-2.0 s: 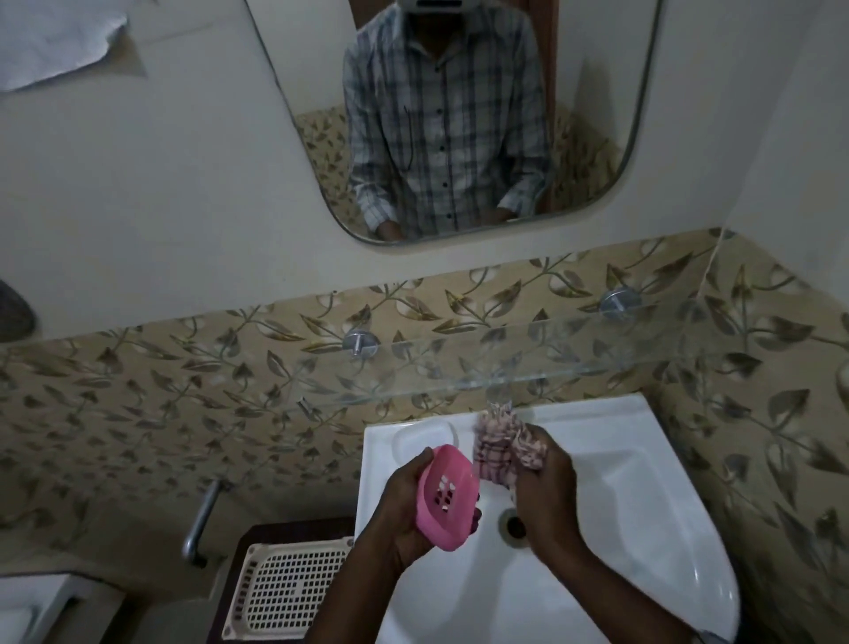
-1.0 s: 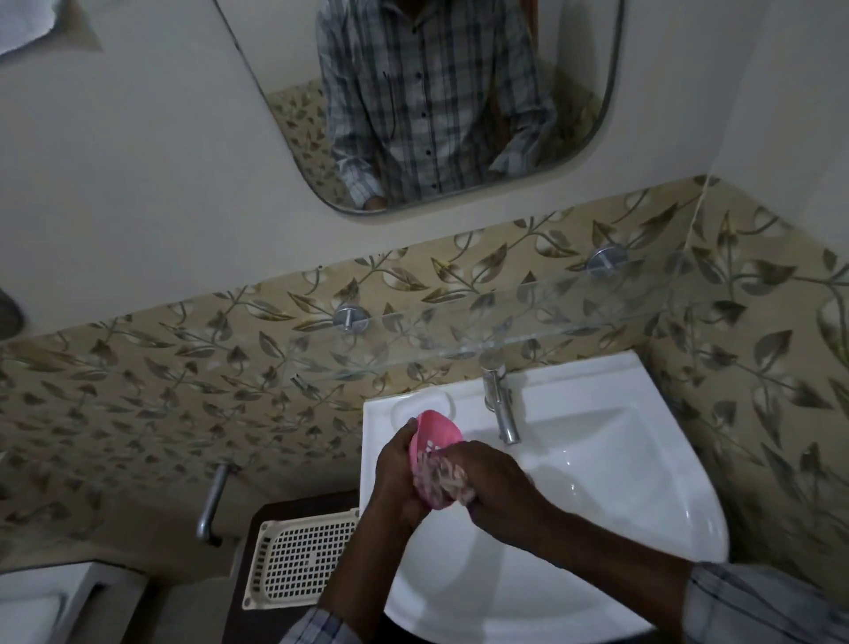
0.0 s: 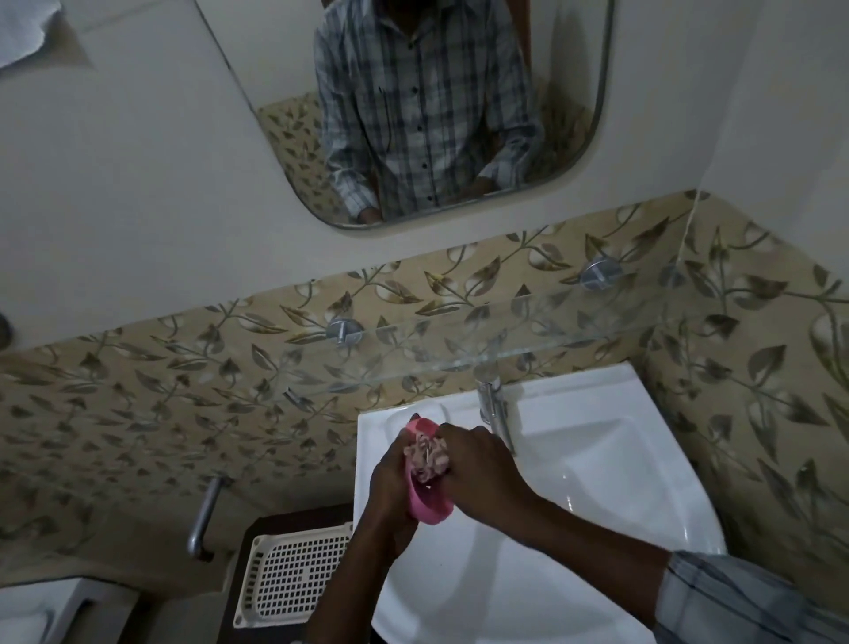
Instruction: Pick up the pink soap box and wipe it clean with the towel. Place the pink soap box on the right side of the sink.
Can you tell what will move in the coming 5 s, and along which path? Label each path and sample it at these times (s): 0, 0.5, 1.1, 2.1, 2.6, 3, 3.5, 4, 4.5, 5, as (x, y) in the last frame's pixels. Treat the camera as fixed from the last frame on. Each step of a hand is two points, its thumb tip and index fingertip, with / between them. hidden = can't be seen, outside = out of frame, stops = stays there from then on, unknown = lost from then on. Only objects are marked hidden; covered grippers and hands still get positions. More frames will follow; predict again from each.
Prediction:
pink soap box: (426, 475) (421, 456) (430, 463) (429, 492) (443, 482) (570, 393) (552, 403) stops
checked towel: (427, 457) (433, 483) (481, 392) (465, 467) (483, 462) (413, 464) (413, 479) (438, 444) (447, 468) (445, 467)
left hand: (410, 432)/(442, 441) (399, 425)/(437, 429) (398, 433)/(442, 440) (411, 455)/(455, 458) (379, 441)/(452, 451) (403, 472)/(389, 443) (400, 485)/(405, 485) (428, 450)/(430, 442) (437, 431)/(443, 425) (394, 450)/(431, 461)
right hand: (433, 470)/(433, 446) (458, 485)/(429, 468) (487, 409)/(476, 384) (448, 427)/(449, 410) (462, 439)/(455, 432) (595, 403)/(597, 401) (575, 398)/(582, 408) (440, 452)/(438, 453) (443, 467)/(442, 448) (462, 448)/(459, 454)

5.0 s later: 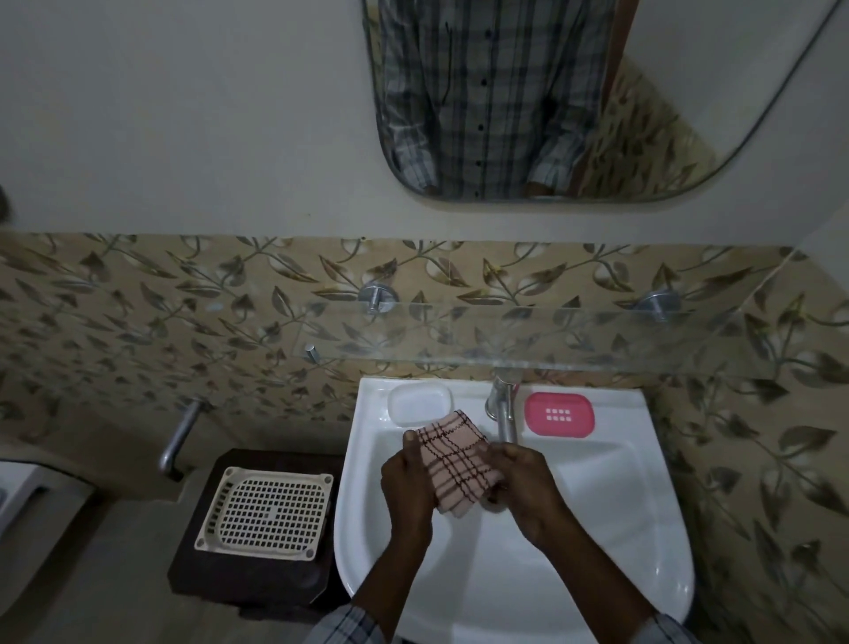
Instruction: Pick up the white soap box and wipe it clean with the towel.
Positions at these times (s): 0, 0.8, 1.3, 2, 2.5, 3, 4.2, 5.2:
white soap box lid: (419, 402) (419, 402) (419, 402) (447, 430) (477, 468) (456, 438) (452, 432) (449, 445)
checked towel: (455, 461) (462, 470) (495, 475) (546, 467) (551, 448) (568, 472) (500, 421) (462, 504)
left hand: (407, 432)/(440, 450) (426, 404)/(436, 448) (414, 439)/(377, 384) (445, 467)/(422, 413) (467, 502)/(493, 416) (464, 447)/(444, 390) (444, 392)/(484, 401) (458, 405)/(483, 441)
right hand: (478, 447)/(472, 451) (466, 461)/(461, 441) (500, 491)/(485, 462) (538, 473)/(544, 443) (544, 451)/(547, 424) (559, 480)/(562, 450) (503, 427)/(515, 403) (466, 509)/(453, 475)

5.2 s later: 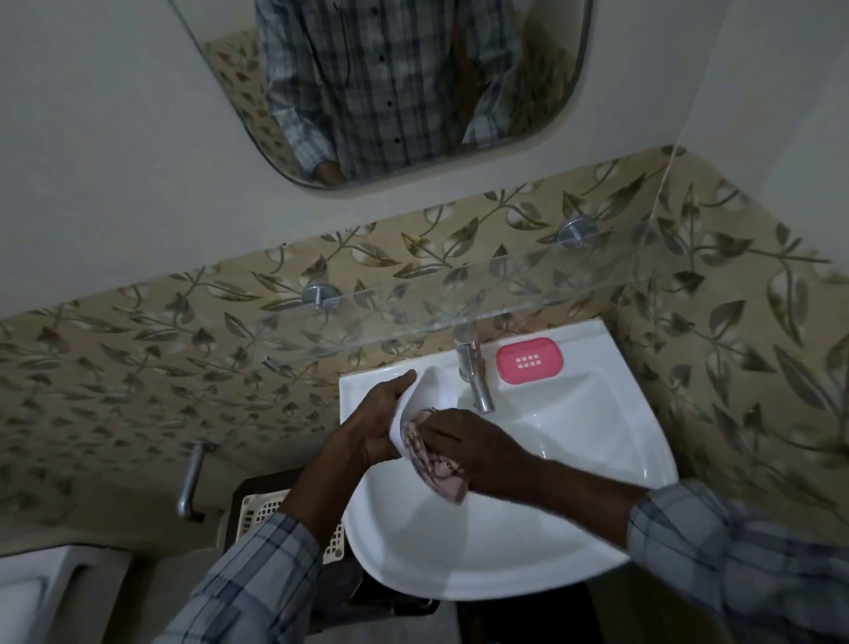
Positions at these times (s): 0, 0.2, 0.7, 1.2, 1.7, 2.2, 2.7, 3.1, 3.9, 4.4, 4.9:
white soap box lid: (415, 412) (413, 429) (415, 395) (433, 403) (417, 390) (411, 418) (408, 410) (419, 419) (423, 391) (419, 399) (415, 393)
checked towel: (435, 459) (458, 441) (441, 412) (464, 411) (448, 389) (427, 440) (419, 431) (474, 361) (450, 376) (455, 368) (426, 355)
left hand: (415, 374)/(447, 400) (427, 385)/(448, 410) (399, 364)/(426, 373) (408, 399)/(416, 380) (403, 372)/(434, 367) (400, 387)/(440, 399) (385, 370)/(437, 396) (412, 406)/(412, 398) (415, 378)/(409, 362) (401, 388)/(411, 386) (403, 376)/(413, 359)
right hand: (441, 463)/(421, 436) (471, 427)/(442, 416) (425, 412)/(416, 401) (453, 415)/(449, 403) (428, 377)/(422, 372) (434, 432)/(409, 429) (444, 431)/(408, 413) (470, 381)/(466, 348) (462, 399)/(453, 365) (455, 393)/(448, 369) (430, 372)/(433, 356)

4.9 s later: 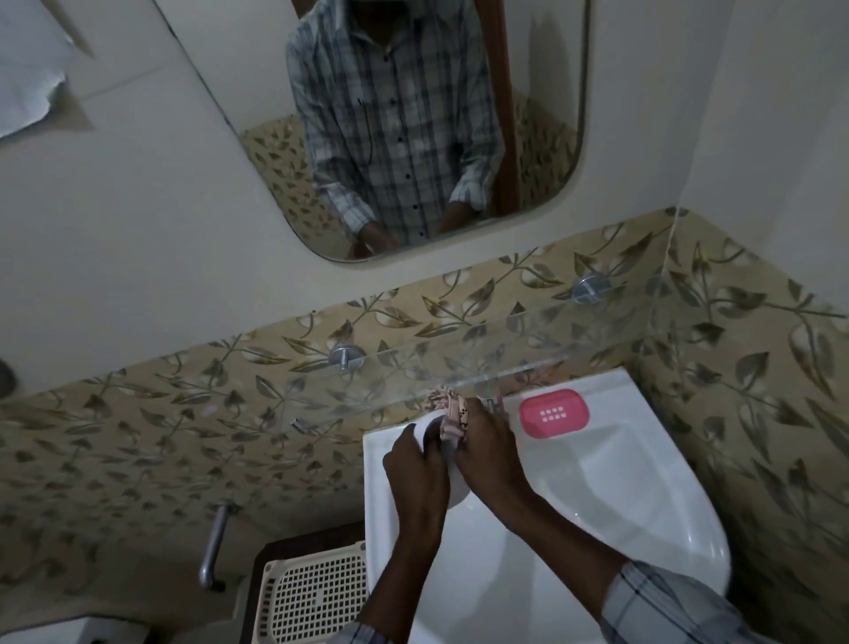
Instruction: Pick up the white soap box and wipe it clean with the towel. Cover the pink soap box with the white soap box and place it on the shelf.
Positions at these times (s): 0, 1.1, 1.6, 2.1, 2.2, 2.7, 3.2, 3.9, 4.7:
pink soap box: (553, 413) (553, 413) (553, 413) (553, 413) (553, 413) (553, 413) (559, 420) (567, 430) (485, 448)
white soap box lid: (440, 453) (450, 511) (429, 476) (390, 498) (385, 502) (398, 492) (527, 401) (544, 409) (496, 433)
checked towel: (450, 413) (422, 448) (469, 491) (465, 477) (447, 467) (433, 442) stops
left hand: (428, 436)/(437, 419) (433, 464)/(454, 454) (401, 439)/(429, 446) (379, 477)/(398, 465) (361, 472)/(387, 466) (366, 479)/(391, 466) (419, 425)/(441, 412) (433, 461)/(450, 455) (479, 421)/(471, 401)
right hand: (455, 432)/(457, 415) (423, 467)/(420, 418) (463, 466)/(452, 460) (462, 465)/(449, 454) (445, 454)/(436, 446) (421, 432)/(431, 443) (525, 438)/(530, 378) (552, 438)/(548, 383) (472, 450)/(472, 408)

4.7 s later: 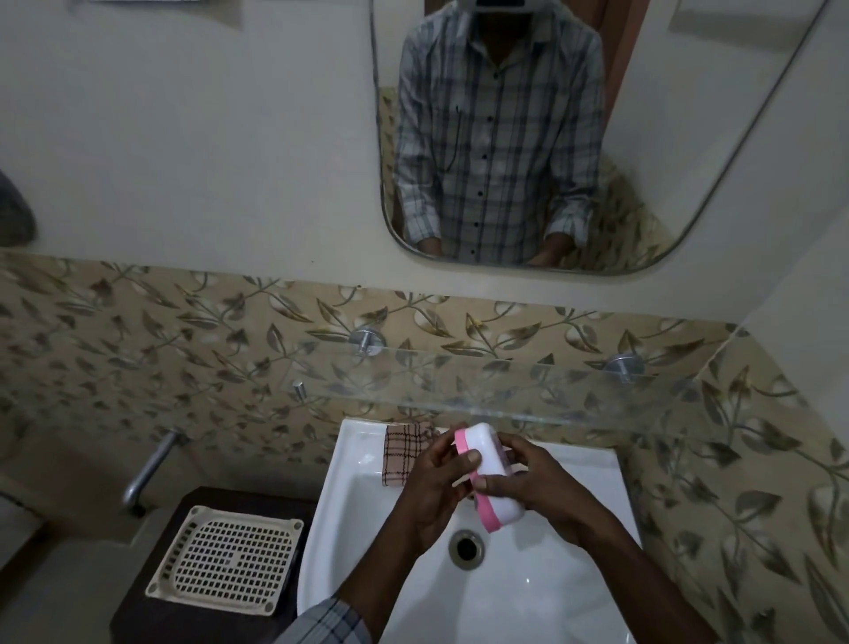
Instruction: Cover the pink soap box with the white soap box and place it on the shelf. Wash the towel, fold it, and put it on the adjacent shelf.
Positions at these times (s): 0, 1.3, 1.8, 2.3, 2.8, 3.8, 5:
pink soap box: (478, 483) (483, 475) (496, 395) stops
white soap box lid: (494, 473) (492, 444) (505, 368) stops
checked towel: (407, 453) (407, 453) (407, 453) (407, 453) (407, 453) (407, 447) (412, 501)
left hand: (483, 456)/(475, 431) (471, 453)/(470, 444) (492, 365)/(465, 379) (457, 349)/(459, 383) (364, 487)/(365, 475) (371, 424)/(399, 433) (353, 455)/(428, 458)
right hand: (472, 482)/(480, 440) (528, 453)/(537, 444) (536, 364)/(539, 377) (560, 360)/(560, 371) (425, 470)/(451, 481) (405, 450)/(413, 460) (460, 482)/(444, 471)

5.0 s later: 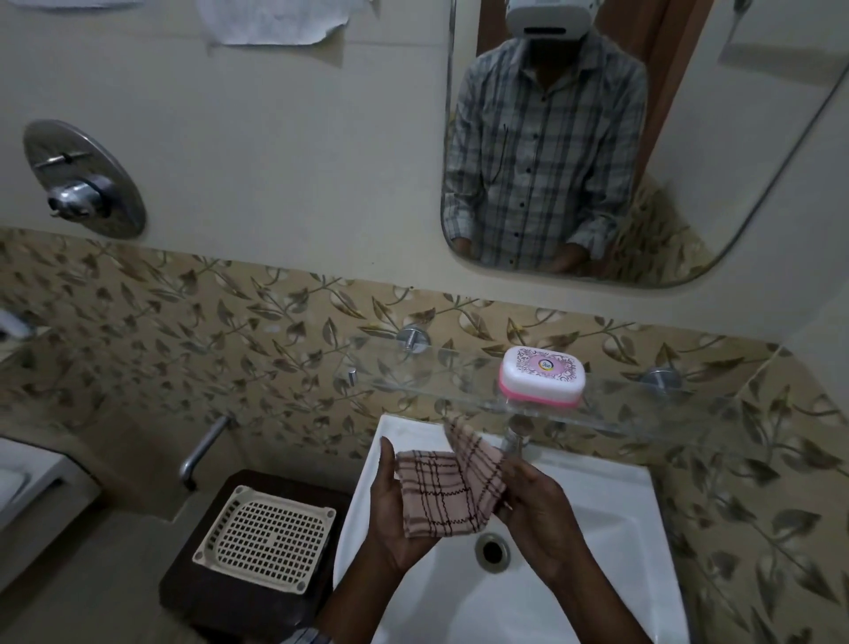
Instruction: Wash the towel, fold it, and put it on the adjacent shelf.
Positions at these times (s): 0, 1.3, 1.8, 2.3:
checked towel: (450, 486) (280, 486) (264, 529) (273, 537)
left hand: (399, 435)/(467, 447) (238, 485)/(248, 474) (230, 514)/(234, 509) (254, 534)/(255, 525)
right hand: (497, 469)/(481, 459) (322, 490)/(324, 469) (294, 541)/(305, 521) (285, 558)/(294, 537)

